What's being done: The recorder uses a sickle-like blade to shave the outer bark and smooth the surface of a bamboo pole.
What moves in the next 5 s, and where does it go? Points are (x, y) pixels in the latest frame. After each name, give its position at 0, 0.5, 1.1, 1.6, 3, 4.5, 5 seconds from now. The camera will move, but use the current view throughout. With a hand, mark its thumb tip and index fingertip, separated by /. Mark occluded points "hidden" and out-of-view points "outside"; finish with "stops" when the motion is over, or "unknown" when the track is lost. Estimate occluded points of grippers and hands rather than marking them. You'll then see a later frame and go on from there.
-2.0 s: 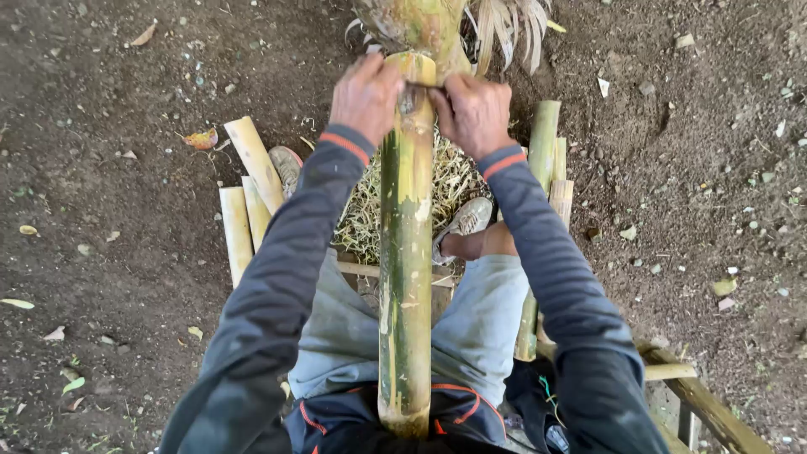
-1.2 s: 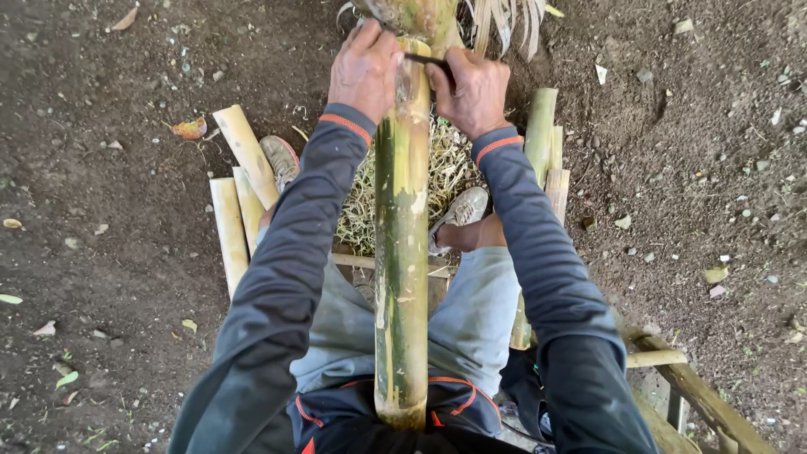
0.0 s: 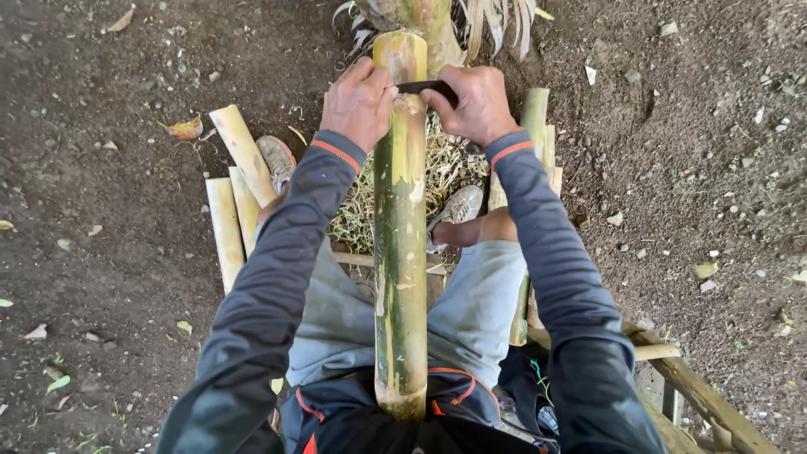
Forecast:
curved sickle with dark handle: (432, 86) (440, 58) (427, 74) (427, 61) (427, 109) (426, 108) (431, 48)
left hand: (393, 90)/(382, 88) (401, 51)/(394, 42) (387, 73)/(387, 57) (391, 63)/(390, 52) (420, 120)/(420, 105) (390, 119)/(386, 111) (395, 49)/(387, 49)
right hand: (425, 94)/(445, 94) (435, 64)/(450, 66) (432, 80)/(442, 73) (433, 65)/(444, 57) (428, 115)/(441, 108) (432, 117)/(445, 105) (436, 55)/(453, 51)

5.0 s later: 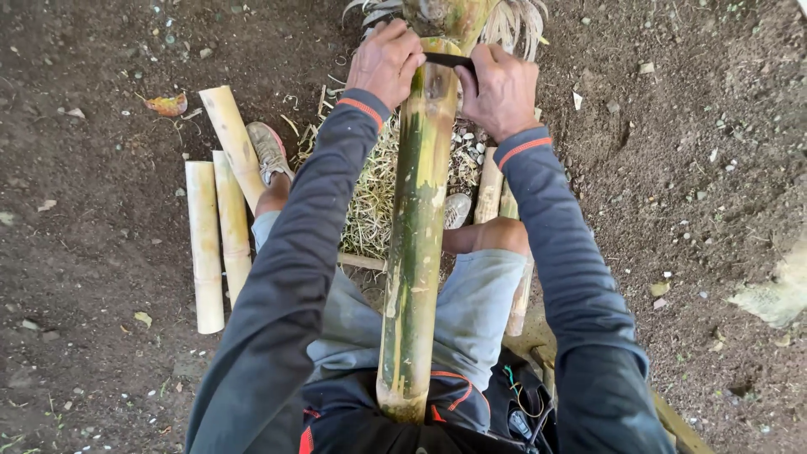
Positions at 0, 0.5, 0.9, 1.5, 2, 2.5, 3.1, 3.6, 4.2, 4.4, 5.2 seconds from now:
curved sickle with dark handle: (456, 61) (466, 70) (444, 112) (449, 94) (448, 54) (452, 60) (452, 37) (450, 97) (447, 103) (458, 70) (534, 131)
left hand: (420, 54)/(412, 53) (429, 65)/(417, 63) (408, 118)/(404, 111) (413, 95)/(401, 96) (412, 53)/(401, 53) (417, 59)/(401, 63) (418, 37)/(407, 34) (414, 99)/(402, 97) (413, 106)/(403, 102) (422, 64)/(412, 58) (414, 226)/(426, 214)
right hand: (460, 68)/(478, 67) (469, 75)/(485, 77) (450, 118)/(466, 112) (454, 101)/(471, 100) (452, 59)/(469, 57) (456, 67)/(475, 67) (456, 43)/(473, 40) (456, 102)/(471, 103) (454, 110)/(466, 105) (461, 75)/(478, 77) (529, 137)/(541, 144)

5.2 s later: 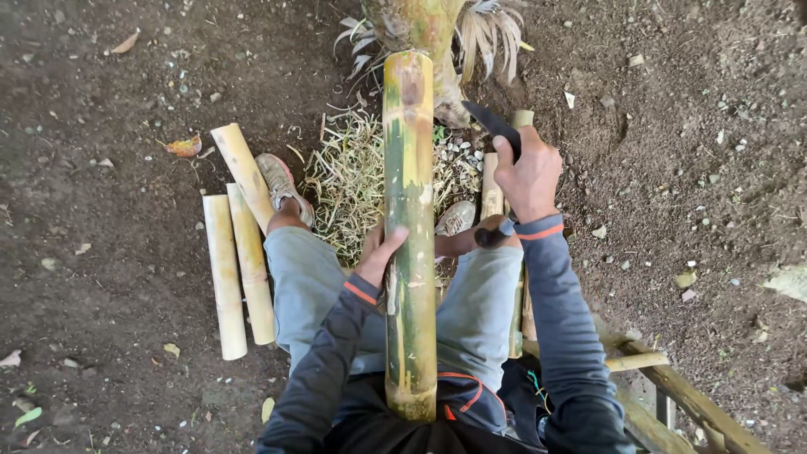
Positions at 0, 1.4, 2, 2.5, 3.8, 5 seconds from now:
curved sickle with dark handle: (503, 132) (431, 124) (430, 89) (427, 44) (433, 101) (425, 100)
left hand: (401, 234)/(415, 223) (357, 79)/(366, 96) (351, 62)/(360, 71) (351, 30)/(362, 34) (350, 66)/(362, 74) (341, 69)/(348, 76)
right hand: (499, 138)/(513, 144) (526, 64)/(513, 74) (525, 21)/(515, 31) outside (513, 65)/(502, 68) (507, 48)/(499, 55)

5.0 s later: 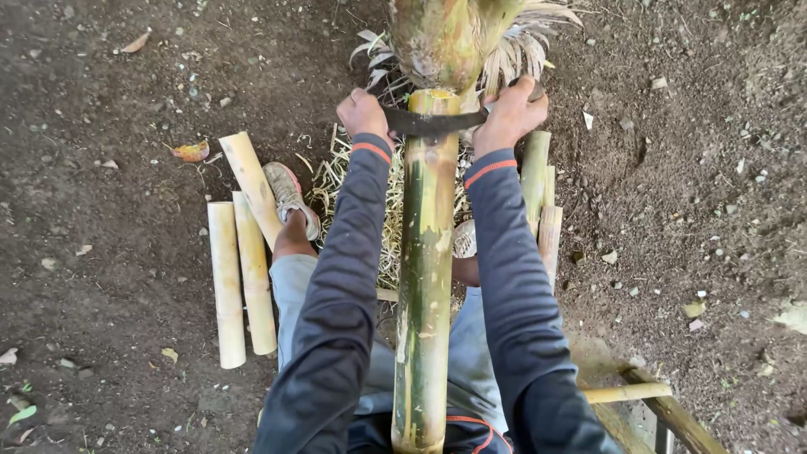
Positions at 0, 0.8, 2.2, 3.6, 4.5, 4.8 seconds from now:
curved sickle with dark handle: (441, 125) (438, 127) (442, 111) (441, 78) (440, 80) (439, 95)
left hand: (355, 90)/(363, 95) (352, 90)/(368, 100) (354, 65)/(370, 81) (352, 26)/(357, 39) (353, 29)/(361, 41) (357, 36)/(362, 52)
right hand: (532, 76)/(523, 83) (524, 84)/(517, 89) (526, 67)/(516, 74) (516, 39)/(508, 45) (506, 39)/(498, 44) (504, 65)/(496, 70)

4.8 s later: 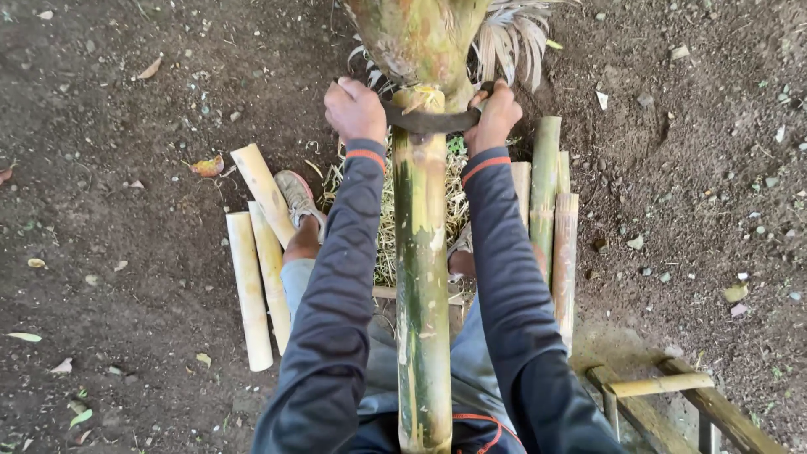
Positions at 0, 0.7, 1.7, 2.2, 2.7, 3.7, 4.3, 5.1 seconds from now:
green partly shaved bamboo pole: (422, 271) (422, 271) (424, 316) (428, 327) (438, 332) (438, 320) (437, 318) (433, 312)
curved sickle with dark handle: (435, 122) (435, 108) (511, 261) (487, 262) (517, 248) (485, 237) (489, 183) (449, 163)
left hand: (345, 77)/(353, 90) (344, 72)/(355, 86) (427, 357)/(441, 331) (429, 291)/(405, 266) (460, 332)/(451, 296) (452, 304)/(444, 276) (437, 160)/(410, 155) (360, 124)/(372, 137)
right hand: (502, 82)/(494, 89) (500, 63)/(491, 68) (600, 270)/(586, 265) (575, 256)/(563, 255) (604, 250)/(590, 247) (597, 207)/(575, 207) (591, 156)/(574, 159) (534, 111)/(518, 117)

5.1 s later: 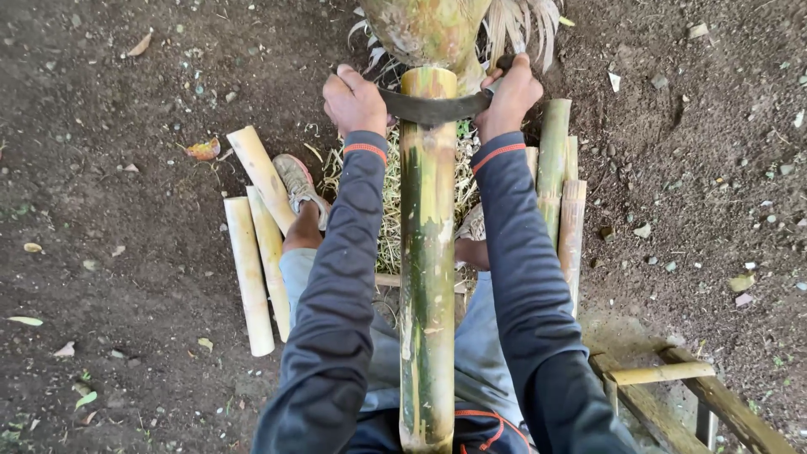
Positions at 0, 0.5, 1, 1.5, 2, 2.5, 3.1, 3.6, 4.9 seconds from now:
curved sickle with dark handle: (436, 111) (430, 86) (424, 114) (420, 81) (432, 144) (438, 243) (409, 299) (415, 336) (550, 258)
left hand: (343, 68)/(356, 84) (327, 37)/(334, 50) (328, 85)/(340, 95) (328, 58)/(340, 69) (330, 95)/(353, 110) (344, 190)/(358, 197) (410, 292)/(405, 292) (276, 267)/(322, 248) (462, 211)/(478, 189)
right hand: (522, 53)/(506, 60) (501, 35)/(491, 39) (515, 43)/(503, 53) (517, 8)/(503, 20) (554, 53)/(538, 45) (528, 194)/(521, 188) (490, 292)/(485, 283) (500, 306)/(496, 300) (627, 295)/(617, 287)

